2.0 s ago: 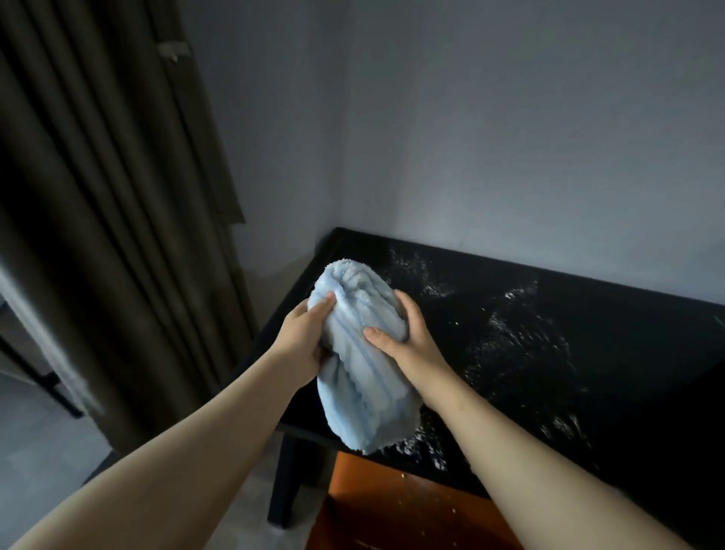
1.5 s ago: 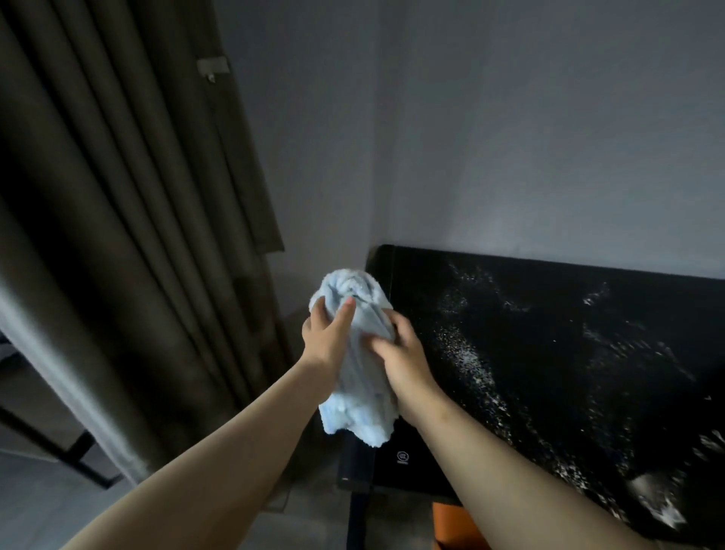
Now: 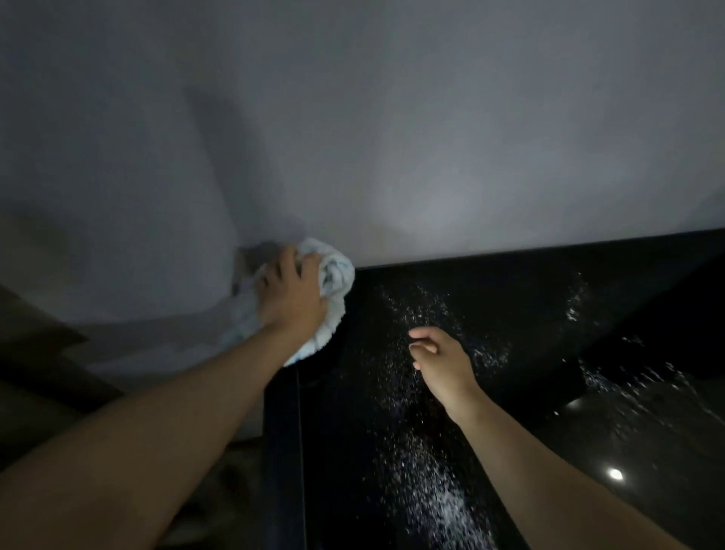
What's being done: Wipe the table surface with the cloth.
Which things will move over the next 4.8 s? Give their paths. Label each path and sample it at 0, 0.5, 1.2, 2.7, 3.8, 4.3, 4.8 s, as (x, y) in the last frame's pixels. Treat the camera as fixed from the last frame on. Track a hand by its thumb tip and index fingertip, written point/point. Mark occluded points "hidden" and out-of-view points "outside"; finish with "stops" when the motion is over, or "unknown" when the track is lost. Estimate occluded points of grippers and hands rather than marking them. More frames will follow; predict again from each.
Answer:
light blue cloth: (306, 297) (324, 343) (337, 310) (413, 283) (439, 279) (474, 284) (496, 271)
left hand: (321, 296)/(310, 261) (362, 345)/(363, 318) (368, 305)/(371, 276) (449, 280)/(453, 254) (480, 278)/(474, 253) (515, 290)/(513, 260) (535, 277)/(529, 247)
right hand: (417, 346)/(407, 332) (456, 300)/(462, 288) (456, 316)/(460, 290) (511, 311)/(502, 286) (567, 313)/(546, 296) (615, 300)/(622, 290) (610, 309)/(619, 296)

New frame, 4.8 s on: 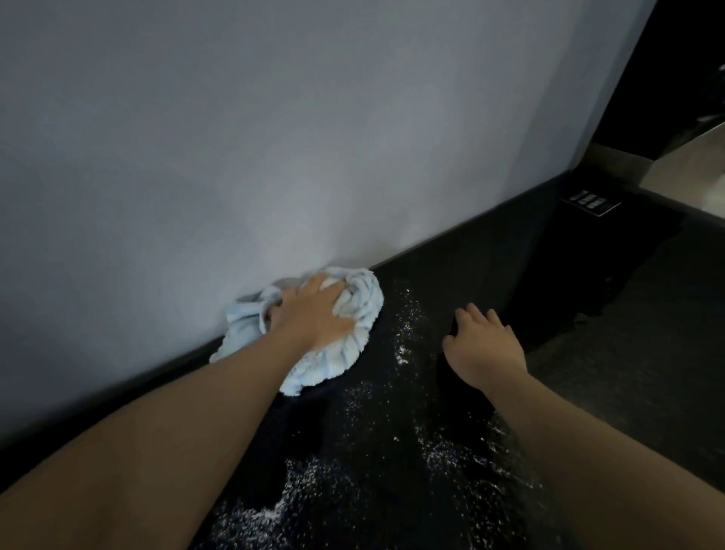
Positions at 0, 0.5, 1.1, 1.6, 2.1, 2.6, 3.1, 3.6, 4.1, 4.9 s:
light blue cloth: (308, 327) (346, 292) (367, 340) (377, 400) (347, 458) (326, 484) outside outside (480, 475) (536, 393)
left hand: (354, 318)/(343, 279) (379, 272)/(373, 236) (403, 319)/(415, 298) (407, 393)/(431, 376) (395, 457)/(422, 442) (383, 479)/(405, 444) outside/(372, 528) outside/(392, 499) (462, 495)/(434, 399) (395, 486)/(374, 384)
right hand: (447, 329)/(457, 304) (442, 331)/(458, 300) (456, 334)/(458, 301) (473, 341)/(460, 309) (479, 367)/(452, 337) (456, 411)/(430, 376) (435, 482)/(402, 429) (453, 419)/(381, 413) (470, 395)/(496, 354) (479, 375)/(474, 340)

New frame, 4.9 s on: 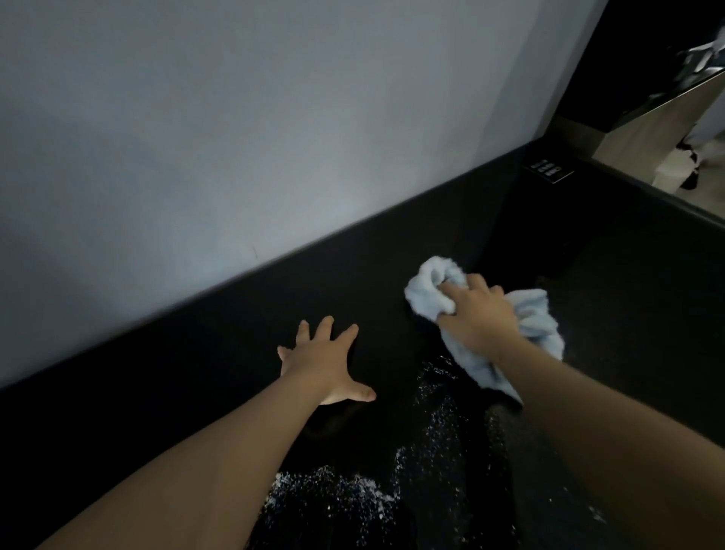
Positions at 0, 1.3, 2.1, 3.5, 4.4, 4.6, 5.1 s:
light blue cloth: (485, 323) (523, 301) (466, 270) (328, 548) (366, 443) (283, 488) (256, 413)
left hand: (373, 392)/(356, 319) (354, 367)/(368, 327) (314, 362)/(317, 323) (211, 508)/(222, 447) (93, 525)/(87, 477) (80, 539)/(94, 481) outside/(83, 474)
right hand: (441, 311)/(439, 284) (503, 261)/(523, 248) (426, 256)/(437, 233) (278, 533)/(264, 477) (300, 427)/(323, 379) (221, 484)/(227, 426) (202, 424)/(207, 360)

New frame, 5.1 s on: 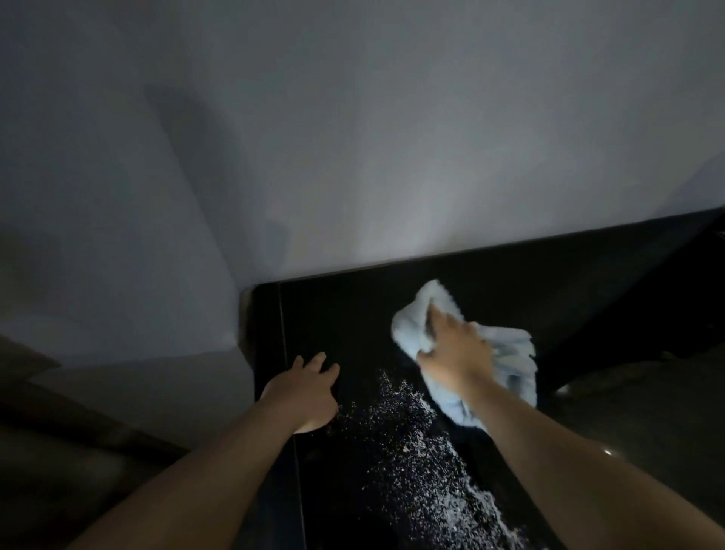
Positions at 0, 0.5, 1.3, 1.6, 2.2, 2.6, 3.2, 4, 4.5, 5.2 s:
light blue cloth: (464, 356) (438, 334) (432, 393) (387, 336) (349, 384) (401, 447) (450, 520) outside outside outside
left hand: (327, 396)/(338, 354) (326, 393)/(338, 353) (320, 381)/(325, 350) (324, 459)/(289, 368) (259, 416)/(263, 381) (304, 477)/(304, 431) outside/(337, 514) outside outside outside
right hand: (423, 350)/(431, 306) (398, 343)/(396, 298) (392, 398)/(386, 354) (350, 337)/(350, 292) (311, 420)/(288, 391) (363, 492)/(334, 455) outside/(373, 531) outside outside outside

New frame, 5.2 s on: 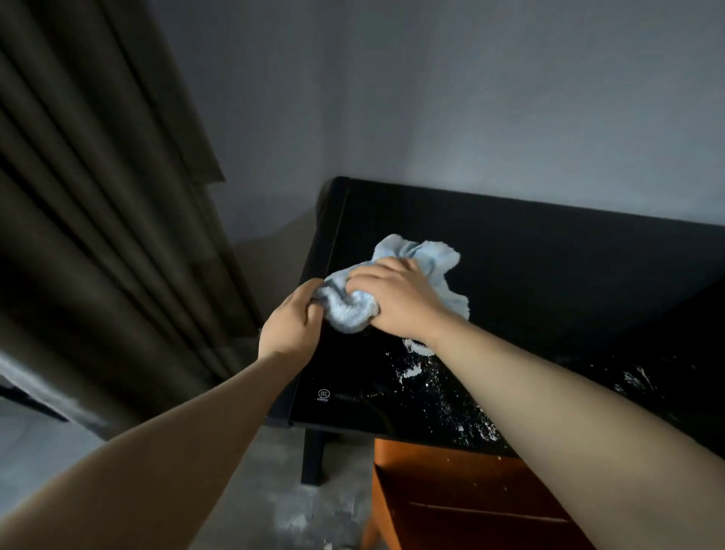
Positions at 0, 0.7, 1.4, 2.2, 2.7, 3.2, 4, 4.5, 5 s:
light blue cloth: (394, 289) (398, 336) (358, 402) (345, 452) (356, 497) (343, 438) (309, 426) (461, 327) (681, 314)
left hand: (313, 300)/(322, 277) (296, 361)/(300, 329) (270, 407)/(292, 387) (255, 453)/(277, 429) (253, 469)/(268, 446) (225, 440)/(237, 391) (260, 388)/(279, 354) (446, 283)/(474, 301) (600, 280)/(596, 279)
right hand: (368, 307)/(343, 288) (364, 348)/(360, 313) (317, 424)/(310, 382) (305, 476)/(289, 449) (321, 510)/(304, 461) (303, 436)/(302, 382) (319, 381)/(336, 355) (486, 281)/(451, 282) (700, 299)/outside

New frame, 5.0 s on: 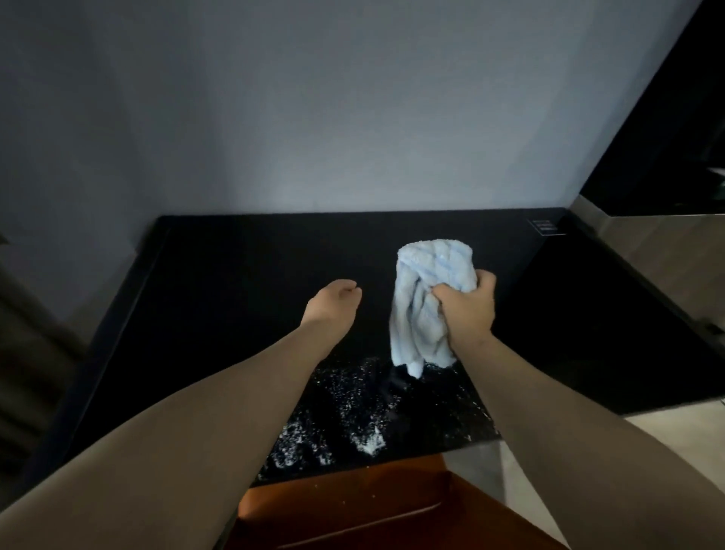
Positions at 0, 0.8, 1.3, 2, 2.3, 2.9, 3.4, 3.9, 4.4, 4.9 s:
light blue cloth: (431, 301) (552, 339) (510, 301) (462, 289) (537, 280) (478, 270) (442, 306) (489, 339) (545, 394) (432, 395)
left hand: (357, 284)/(363, 283) (394, 317)/(384, 291) (394, 316)/(385, 292) (409, 313)/(389, 281) (406, 311)/(389, 281) (392, 302)/(378, 278) (376, 306)/(371, 284) (384, 330)/(383, 311) (380, 364)/(381, 336) (357, 375)/(356, 344)
right hand: (437, 285)/(463, 272) (506, 318)/(539, 303) (493, 290)/(516, 269) (436, 285)/(437, 266) (507, 268)/(530, 255) (452, 263)/(464, 244) (414, 312)/(411, 305) (449, 337)/(460, 307) (508, 383)/(531, 357) (416, 381)/(442, 348)

